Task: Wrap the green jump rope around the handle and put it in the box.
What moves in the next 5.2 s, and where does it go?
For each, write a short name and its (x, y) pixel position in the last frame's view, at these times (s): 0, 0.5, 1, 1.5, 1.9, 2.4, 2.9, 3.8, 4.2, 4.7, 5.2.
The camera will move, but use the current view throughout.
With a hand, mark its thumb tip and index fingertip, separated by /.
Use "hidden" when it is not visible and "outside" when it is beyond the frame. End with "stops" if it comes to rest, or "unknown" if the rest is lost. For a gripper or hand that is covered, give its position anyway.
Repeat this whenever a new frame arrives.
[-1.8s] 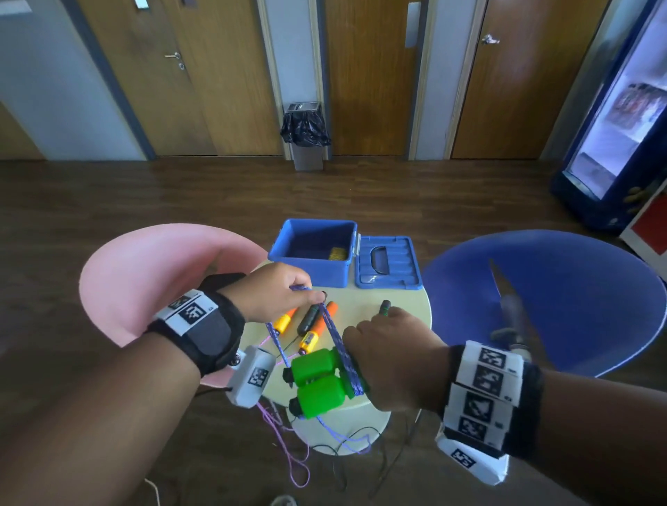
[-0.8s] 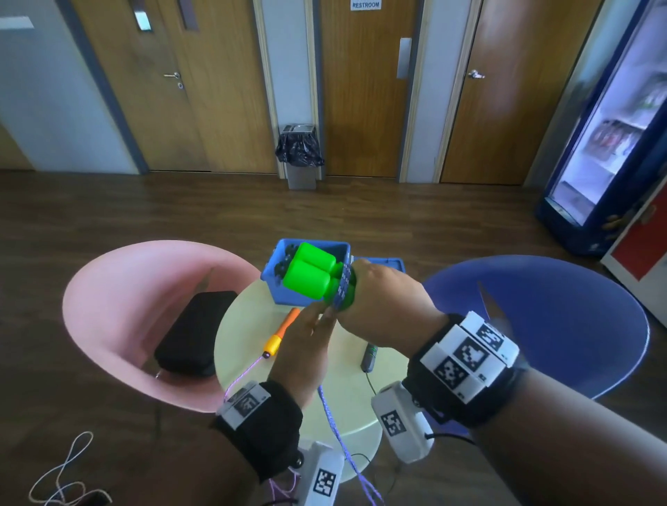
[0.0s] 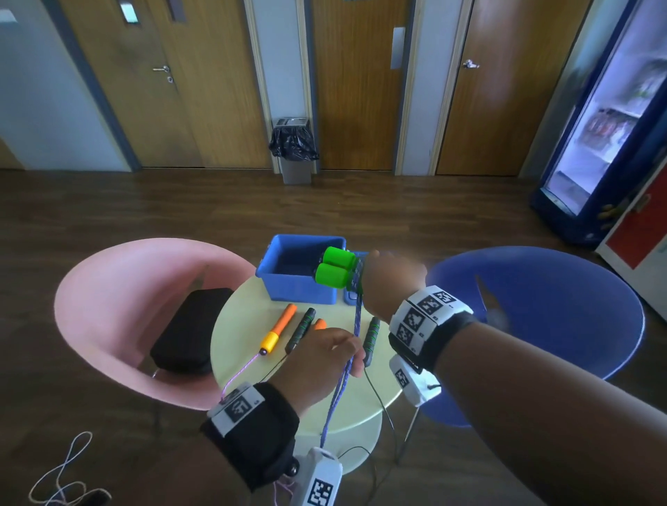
green-handled jump rope with blue cord: (349, 272) (338, 358) (339, 363) (341, 364) (329, 349) (265, 270) (215, 220) (200, 312) (193, 300) (168, 237) (199, 213)
left hand: (355, 341)/(359, 365) (337, 333)/(316, 340) (341, 327)/(314, 338) (341, 331)/(309, 342) (322, 322)/(309, 330) (268, 295)/(263, 303) (217, 257)/(218, 268) (202, 286)/(199, 287) (202, 274)/(189, 277) (184, 217)/(187, 222) (197, 223)/(183, 250)
right hand: (375, 282)/(377, 268) (358, 343)/(352, 331) (360, 352)/(356, 338) (370, 360)/(365, 339) (354, 347)/(352, 325) (265, 292)/(287, 260) (233, 236)/(242, 218) (233, 309)/(234, 299) (217, 297)/(216, 281) (157, 249)/(184, 228) (212, 228)/(224, 216)

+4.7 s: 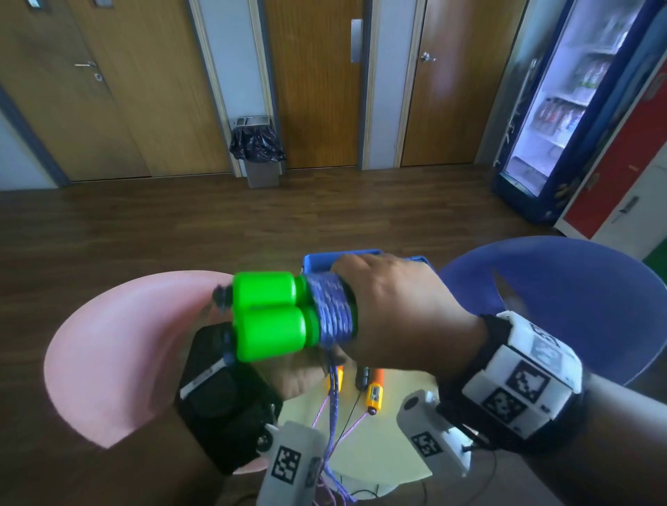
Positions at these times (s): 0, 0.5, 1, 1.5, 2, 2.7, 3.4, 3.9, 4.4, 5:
green-handled jump rope with blue cord: (324, 310) (330, 267) (343, 265) (415, 283) (496, 353) (585, 336) (525, 277) (529, 245) (533, 333) (573, 365)
left hand: (330, 277)/(350, 287) (340, 282)/(325, 319) (339, 302)/(349, 322) (422, 321)/(419, 340) (506, 332)/(498, 327) (589, 315)/(558, 315) (521, 301)/(558, 311) (541, 322)/(557, 341) (555, 326)/(520, 326) (568, 324)/(535, 342)
right hand: (326, 333)/(339, 294) (342, 281)/(359, 265) (364, 292)/(379, 272) (440, 298)/(443, 282) (525, 347)/(514, 327) (606, 348)/(600, 321) (546, 300)/(552, 276) (537, 266)/(546, 249) (549, 327)/(535, 317) (591, 353)/(586, 335)

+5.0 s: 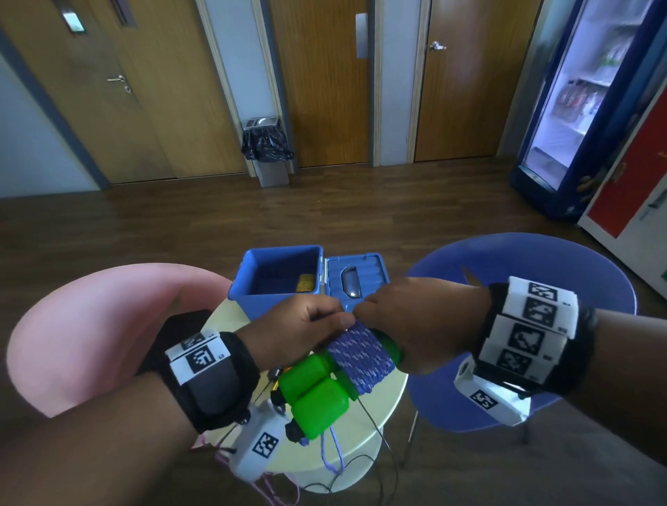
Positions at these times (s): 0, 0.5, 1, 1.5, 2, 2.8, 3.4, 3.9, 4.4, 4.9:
green-handled jump rope with blue cord: (355, 361) (326, 301) (317, 281) (310, 275) (293, 265) (340, 327) (344, 310) (357, 301) (360, 310) (353, 308)
left hand: (353, 319)/(333, 336) (344, 295)/(334, 306) (330, 310)/(328, 326) (317, 290)/(312, 332) (312, 293)/(303, 323) (333, 341)/(312, 354) (326, 291)/(308, 321) (321, 288)/(315, 315) (329, 278)/(343, 295) (334, 284)/(324, 319)
right hand: (384, 351)/(373, 331) (350, 325)/(330, 271) (335, 302)/(346, 271) (322, 314)/(330, 277) (322, 266)/(330, 275) (348, 323)/(354, 306) (328, 306)/(343, 308) (357, 300)/(343, 305) (359, 298)/(333, 329) (336, 323)/(336, 321)

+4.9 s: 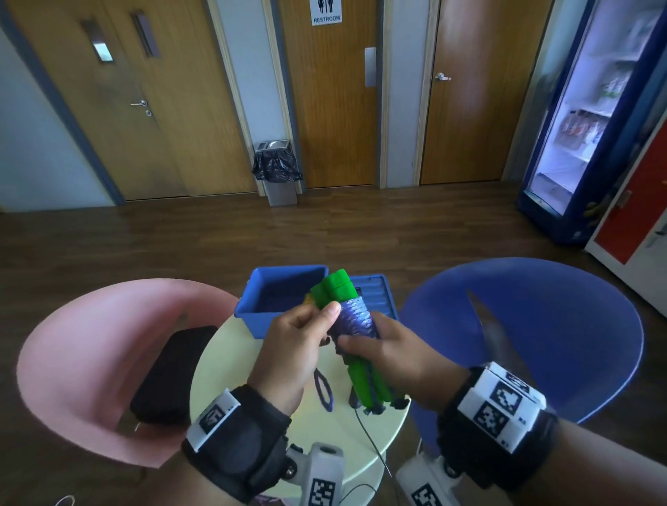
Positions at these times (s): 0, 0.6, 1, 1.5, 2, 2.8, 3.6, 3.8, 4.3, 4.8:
green-handled jump rope with blue cord: (356, 328) (370, 329) (358, 337) (299, 317) (209, 296) (133, 297) (137, 321) (144, 320) (149, 320) (135, 317)
left hand: (339, 304)/(329, 337) (328, 313)/(319, 340) (325, 308)/(334, 338) (278, 289)/(273, 319) (176, 278)/(168, 298) (101, 275)/(92, 294) (116, 285)/(117, 299) (118, 292)/(114, 288) (139, 301)/(125, 294) (129, 296)/(122, 292)
right hand: (340, 342)/(340, 340) (378, 337)/(348, 359) (352, 327)/(318, 353) (287, 343)/(294, 338) (202, 320)/(193, 324) (116, 304)/(123, 312) (146, 272)/(121, 307) (148, 271)/(138, 303) (149, 275)/(126, 310) (123, 271)/(120, 322)

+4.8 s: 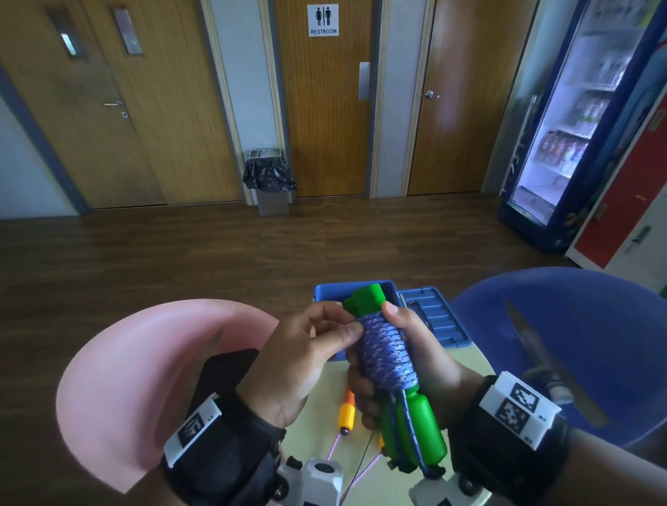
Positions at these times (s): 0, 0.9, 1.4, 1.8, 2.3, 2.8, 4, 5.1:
green-handled jump rope with blue cord: (388, 361) (365, 363) (358, 363) (358, 358) (366, 367) (362, 359) (359, 350) (337, 361)
left hand: (367, 335)/(356, 332) (351, 331)/(352, 328) (343, 328)/(348, 326) (345, 324)/(351, 324) (356, 332)/(360, 337) (347, 321)/(352, 323) (329, 328)/(319, 293) (327, 340)/(317, 311)
right hand: (372, 308)/(350, 366) (365, 307)/(350, 337) (361, 312)/(348, 335) (360, 309)/(351, 328) (371, 317)/(364, 343) (369, 306)/(357, 327) (358, 380)/(339, 302) (358, 395)/(349, 325)

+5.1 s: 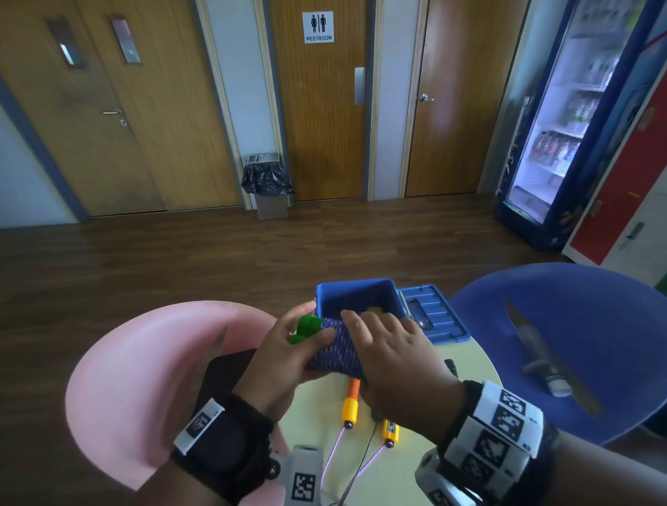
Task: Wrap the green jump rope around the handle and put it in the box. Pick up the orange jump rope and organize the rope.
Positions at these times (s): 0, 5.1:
green-handled jump rope with blue cord: (340, 349) (352, 322)

